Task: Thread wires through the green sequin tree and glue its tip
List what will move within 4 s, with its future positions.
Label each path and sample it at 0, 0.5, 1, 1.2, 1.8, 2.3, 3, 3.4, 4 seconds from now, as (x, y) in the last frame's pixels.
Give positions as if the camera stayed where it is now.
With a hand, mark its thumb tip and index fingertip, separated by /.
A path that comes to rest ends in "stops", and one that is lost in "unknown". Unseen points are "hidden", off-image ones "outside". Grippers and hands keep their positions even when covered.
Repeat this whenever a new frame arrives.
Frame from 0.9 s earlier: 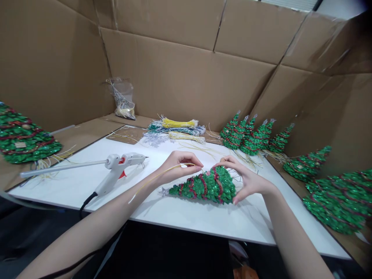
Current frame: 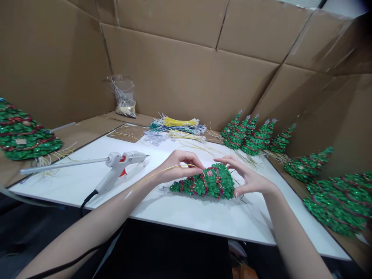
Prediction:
yellow and white wire with connector: (158, 171) (153, 173) (153, 182) (153, 182) (156, 187) (156, 187) (158, 199) (156, 195) (151, 195)
left hand: (203, 171)/(203, 172) (197, 176)/(198, 175) (192, 174)/(195, 174) (193, 173)/(197, 173) (192, 173)/(198, 174) (193, 172)/(191, 175) (191, 177)/(189, 178) (196, 174)/(190, 177) (198, 176)/(188, 180)
right hand: (234, 199)/(215, 163) (235, 202)/(217, 167) (232, 195)/(217, 166) (230, 183)/(216, 165) (233, 158)/(228, 173) (225, 169)/(233, 188) (224, 169)/(225, 183) (224, 170)/(226, 185) (225, 172)/(222, 184)

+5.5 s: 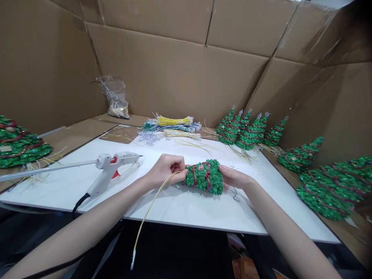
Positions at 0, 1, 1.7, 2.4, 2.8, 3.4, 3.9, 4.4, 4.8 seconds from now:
yellow and white wire with connector: (151, 203) (152, 203) (152, 202) (144, 195) (145, 203) (146, 194) (148, 198) (154, 207) (151, 209)

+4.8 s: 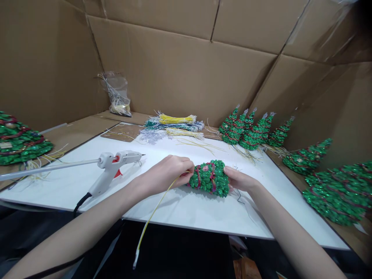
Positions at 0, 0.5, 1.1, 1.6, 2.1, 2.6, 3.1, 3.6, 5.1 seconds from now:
green sequin Christmas tree: (207, 177) (208, 178) (207, 179) (208, 184) (209, 185) (208, 184) (207, 184) (207, 183) (206, 176)
yellow and white wire with connector: (154, 212) (164, 215) (153, 209) (170, 227) (181, 226) (171, 227) (179, 227) (165, 225) (156, 177)
left hand: (187, 175)/(188, 180) (189, 176)/(188, 179) (187, 177)/(188, 181) (186, 185)/(185, 189) (188, 187)/(187, 193) (190, 190)/(188, 190) (189, 185)/(183, 193) (191, 187)/(186, 188) (190, 172)/(183, 177)
right hand: (222, 169)/(226, 184) (222, 170)/(227, 185) (222, 176)/(226, 186) (226, 188)/(224, 193) (226, 192)/(223, 194) (224, 186)/(224, 192) (225, 188)/(223, 193) (222, 184)/(224, 192) (223, 161)/(228, 182)

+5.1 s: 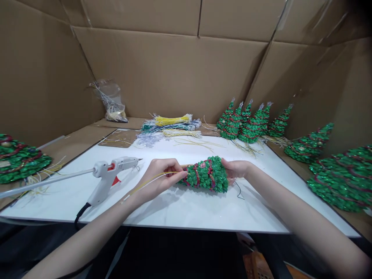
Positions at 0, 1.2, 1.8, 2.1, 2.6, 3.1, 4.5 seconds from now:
green sequin Christmas tree: (204, 175) (204, 175) (206, 176) (206, 175) (200, 179) stops
yellow and white wire with connector: (152, 181) (165, 168) (175, 172) (179, 167) (172, 164) (187, 150) (183, 141)
right hand: (219, 158)/(227, 179) (220, 154)/(227, 176) (219, 160)/(226, 178) (219, 156)/(225, 176) (212, 156)/(221, 180) (209, 156)/(220, 180) (211, 153)/(221, 178)

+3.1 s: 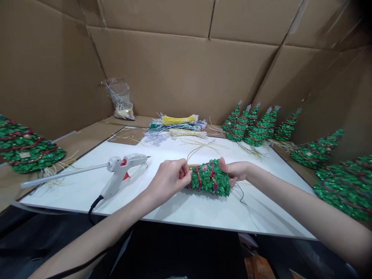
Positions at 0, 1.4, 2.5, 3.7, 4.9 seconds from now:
yellow and white wire with connector: (196, 150) (193, 141) (199, 150) (198, 143) (173, 153)
left hand: (188, 173)/(187, 178) (189, 175)/(186, 181) (188, 176)/(182, 180) (196, 168)/(189, 169) (188, 170)/(186, 173)

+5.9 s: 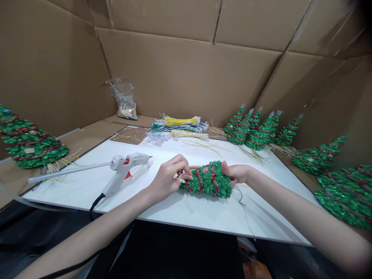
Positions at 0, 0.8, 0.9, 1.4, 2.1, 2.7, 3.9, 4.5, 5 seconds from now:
yellow and white wire with connector: (178, 175) (178, 182) (177, 182) (184, 167) (169, 179) (175, 180) (178, 175) (172, 175) (173, 174)

